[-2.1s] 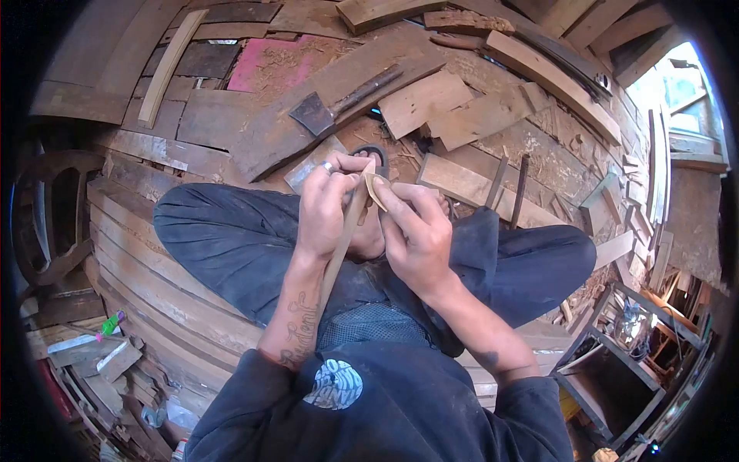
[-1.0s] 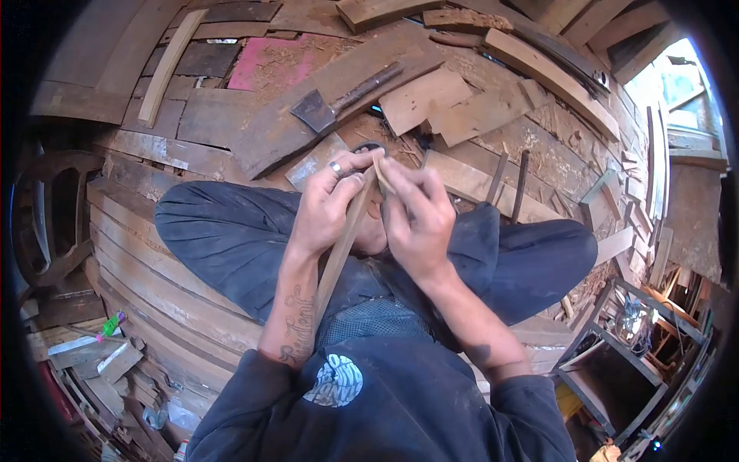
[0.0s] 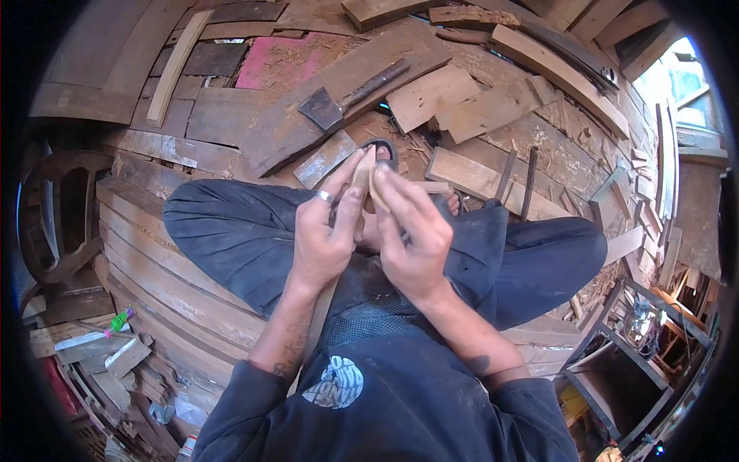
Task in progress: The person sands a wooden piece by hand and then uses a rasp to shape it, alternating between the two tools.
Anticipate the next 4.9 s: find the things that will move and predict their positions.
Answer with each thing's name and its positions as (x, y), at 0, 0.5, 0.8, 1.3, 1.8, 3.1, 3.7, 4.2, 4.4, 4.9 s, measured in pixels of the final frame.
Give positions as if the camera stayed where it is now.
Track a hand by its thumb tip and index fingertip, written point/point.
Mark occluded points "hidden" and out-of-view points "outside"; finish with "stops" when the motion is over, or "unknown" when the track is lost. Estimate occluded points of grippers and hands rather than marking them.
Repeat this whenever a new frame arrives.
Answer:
pointed wooden stick: (331, 277) (339, 274) (351, 271) (351, 270) (355, 267) (357, 256) (361, 256) (359, 248) stops
folded piece of sandpaper: (375, 185) (389, 176) (416, 149) (410, 144) (408, 141) (412, 136) (418, 140) (412, 149) (410, 146) (410, 139)
left hand: (356, 195)/(357, 160) (375, 180)/(375, 153) (394, 181)/(395, 156) (389, 183)/(390, 155) (391, 175)/(389, 153) (396, 168)/(395, 155) (399, 165)/(400, 155) (394, 153)/(399, 146) (389, 150)/(396, 143) (400, 158)/(388, 140)
right hand: (385, 206)/(381, 172) (396, 193)/(394, 165) (415, 179)/(420, 149) (416, 177)/(416, 145) (418, 170)/(415, 139) (414, 160)/(415, 139) (423, 158)/(422, 136) (419, 168)/(417, 144) (418, 163)/(415, 142) (418, 158)/(417, 140)

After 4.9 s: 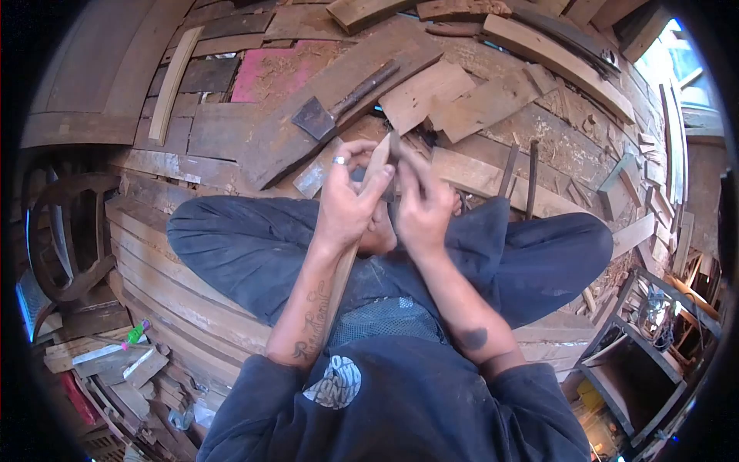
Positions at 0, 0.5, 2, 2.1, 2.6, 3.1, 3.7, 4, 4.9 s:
folded piece of sandpaper: (395, 147) (394, 149) (396, 145) (390, 159) (389, 161) (389, 162) (384, 145) (388, 145) (383, 149)
left hand: (384, 167)/(373, 150) (381, 167)/(374, 155) (377, 162)/(384, 159) (374, 162)/(381, 158) (373, 163)/(379, 162) (379, 165)/(379, 160) (372, 165)/(377, 165) (369, 162)/(378, 169) (377, 176)/(368, 156)

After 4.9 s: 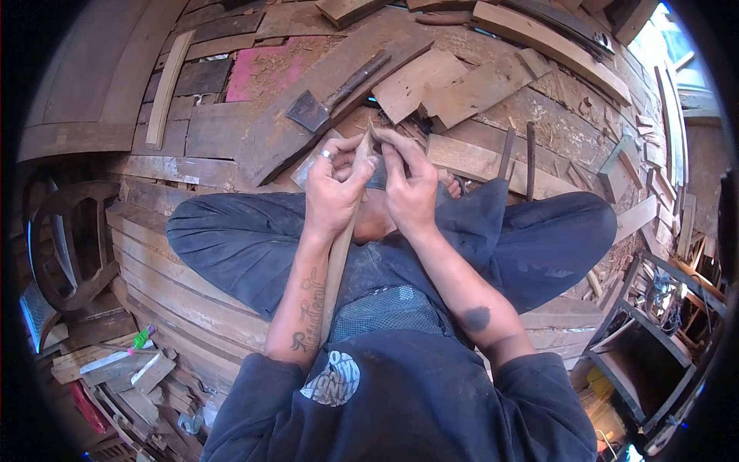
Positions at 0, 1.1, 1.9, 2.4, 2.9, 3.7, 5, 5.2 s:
pointed wooden stick: (342, 243) (340, 235) (340, 234) (338, 234) (345, 242) (335, 253) (328, 261) (330, 268)
folded piece of sandpaper: (375, 133) (397, 125) (393, 133) (380, 136) (401, 122) (436, 124) (366, 147) (362, 139)
left hand: (371, 161)/(361, 142) (361, 152)/(368, 121) (360, 154)/(366, 124) (354, 150)/(363, 131) (363, 151)/(375, 141) (349, 161)/(362, 144) (340, 177)/(352, 173) (340, 178)/(352, 174)
right hand: (386, 148)/(380, 134) (410, 136)/(408, 121) (411, 138)/(403, 126) (389, 155)/(385, 137) (409, 138)/(408, 121) (448, 116)/(442, 112) (378, 137)/(376, 142) (378, 129)/(368, 137)

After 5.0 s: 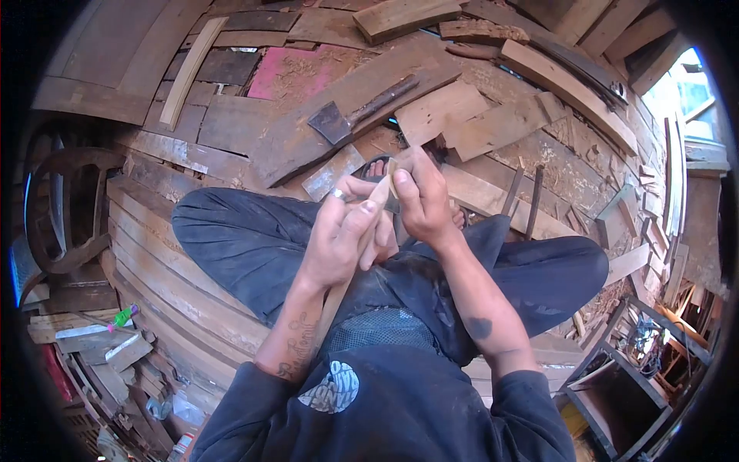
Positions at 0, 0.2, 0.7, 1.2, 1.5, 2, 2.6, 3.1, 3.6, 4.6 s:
pointed wooden stick: (346, 277) (346, 284) (341, 283) (343, 279) (342, 278) (343, 275) (352, 275) (370, 268) (373, 272) (352, 271)
folded piece of sandpaper: (395, 173) (400, 169) (420, 163) (387, 172) (389, 170) (381, 176) (398, 180) (435, 179) (414, 171) (405, 176)
left hand: (371, 200)/(381, 197) (369, 201)/(379, 198) (361, 202)/(366, 198) (367, 202)/(374, 194) (363, 196)/(375, 192) (354, 188)/(368, 174) (364, 195)/(380, 180) (396, 210)/(393, 181) (395, 212)/(396, 181) (368, 193)/(384, 181)
right hand: (408, 167)/(404, 170) (418, 163)/(405, 167) (427, 163)/(418, 166) (402, 171)/(401, 173) (396, 164)/(397, 165) (400, 164)/(398, 161) (401, 180)/(405, 182) (448, 183)/(447, 185) (424, 180)/(426, 181) (416, 176)/(420, 175)

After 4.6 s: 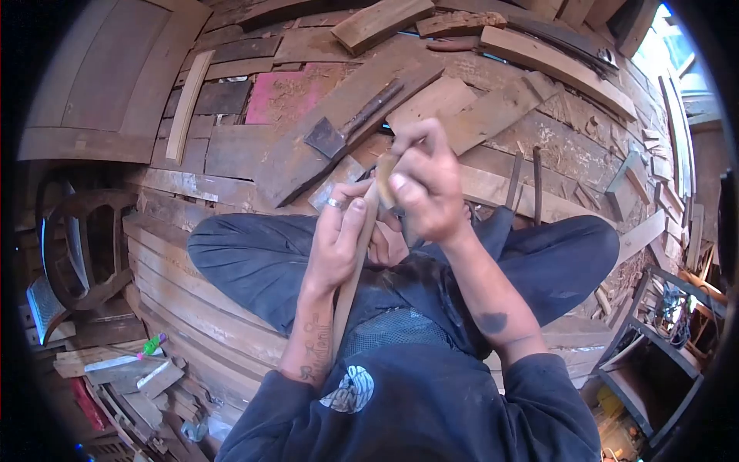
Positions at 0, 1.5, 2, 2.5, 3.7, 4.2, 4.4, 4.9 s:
pointed wooden stick: (351, 275) (340, 271) (327, 286) (320, 292) (308, 306) (309, 296) (319, 307) (311, 309)
folded piece of sandpaper: (386, 179) (448, 177) hidden hidden hidden hidden hidden hidden
flat metal rasp: (514, 180) (514, 180) (516, 175) (517, 143) (309, 200) (371, 169) (289, 223) (330, 208)
left hand: (356, 200)/(372, 186) (350, 199)/(360, 175) (329, 184)/(333, 200) (327, 233)/(340, 215) (310, 235)/(314, 207) (313, 226)/(318, 195) (341, 241)/(334, 202) (324, 228)/(328, 196)
right hand: (396, 177)/(401, 176) (459, 160)/(461, 166) (500, 184)/(523, 186) (510, 153)/(520, 153) (360, 205)/(362, 186) (393, 188)/(394, 170) (338, 212)/(335, 190) (360, 209)/(359, 188)

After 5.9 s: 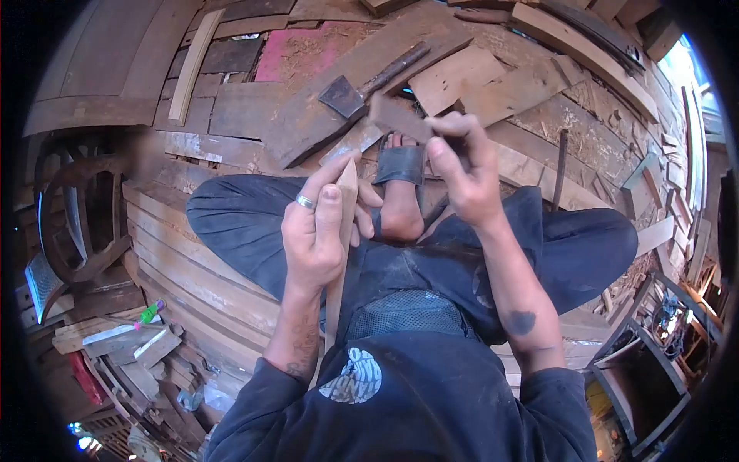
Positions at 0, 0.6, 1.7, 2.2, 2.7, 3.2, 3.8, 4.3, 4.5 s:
pointed wooden stick: (338, 266) (340, 273) (317, 271) (326, 273) (315, 273) (311, 268) (318, 283) (310, 264) (310, 274)
flat metal rasp: (403, 121) (349, 165) (444, 107) (323, 193) (354, 156) (393, 116) (279, 206) (356, 117) (341, 132)
left hand: (329, 184)/(352, 155) (324, 182)/(350, 156) (298, 202)/(322, 154) (321, 194)/(329, 152) (299, 192)/(315, 163) (298, 198)/(306, 149) (312, 209)/(323, 181) (297, 194)/(302, 153) (302, 204)/(296, 150)
right hand: (429, 146)/(429, 129) (389, 169)/(389, 142) (450, 127)/(447, 118) (369, 183)/(372, 156) (385, 160)/(386, 145) (416, 137)/(413, 124) (336, 192)/(336, 163) (389, 134)/(387, 120) (376, 146)/(374, 128)

